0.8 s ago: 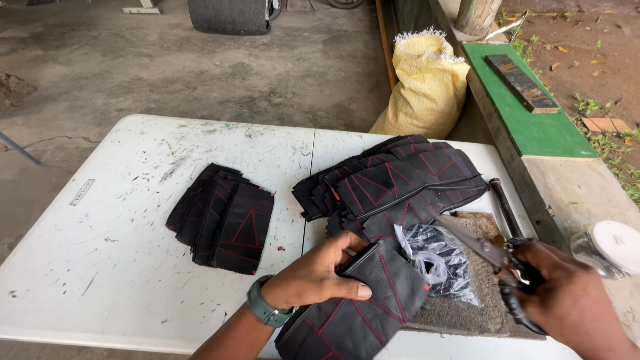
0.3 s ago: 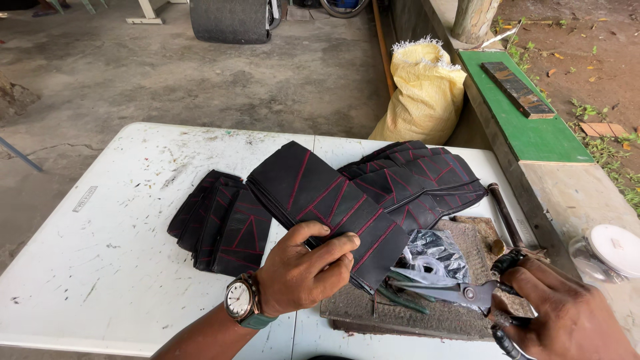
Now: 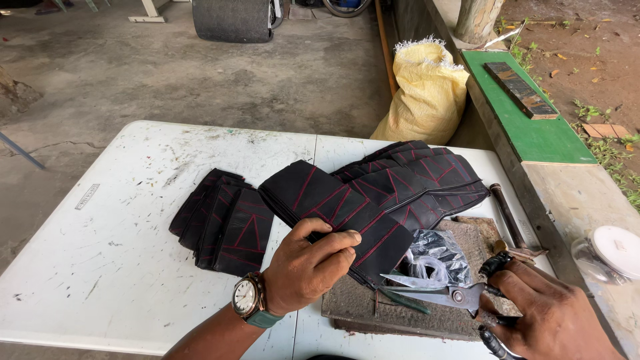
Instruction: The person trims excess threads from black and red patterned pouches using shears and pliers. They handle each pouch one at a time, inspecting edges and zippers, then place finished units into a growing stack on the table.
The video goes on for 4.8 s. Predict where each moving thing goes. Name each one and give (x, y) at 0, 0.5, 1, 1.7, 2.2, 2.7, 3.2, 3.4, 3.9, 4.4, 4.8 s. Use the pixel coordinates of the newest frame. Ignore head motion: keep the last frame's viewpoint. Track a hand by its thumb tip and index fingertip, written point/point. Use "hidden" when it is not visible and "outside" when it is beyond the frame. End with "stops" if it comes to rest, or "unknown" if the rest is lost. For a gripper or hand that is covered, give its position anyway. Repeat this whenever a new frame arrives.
black pouch with red stitching: (337, 218) (344, 223) (344, 225) (369, 307) (361, 236) (342, 214) (376, 256) (373, 276) (385, 279) (386, 290) (384, 294)
black-handled metal shears: (461, 296) (452, 299) (451, 299) (459, 267) (447, 251) (466, 237) (488, 229) (454, 244) (444, 281) (448, 304) (443, 305)
left hand: (353, 256)/(350, 256) (356, 258)/(355, 257) (357, 257)/(356, 256) (372, 293)/(381, 261) (343, 210)/(337, 200) (357, 236)/(346, 213) (336, 285)/(340, 258) (367, 268)/(357, 262) (384, 262)/(386, 255) (386, 270)/(390, 262) (386, 276)/(390, 269)
right hand: (492, 316)/(502, 290) (481, 315)/(491, 294) (481, 320)/(485, 296) (481, 285)/(499, 264) (418, 281)/(424, 270) (417, 250)/(419, 250) (431, 253)/(451, 241) (414, 273)/(432, 252) (451, 302)/(461, 284) (467, 326)/(472, 301) (463, 327)/(469, 311)

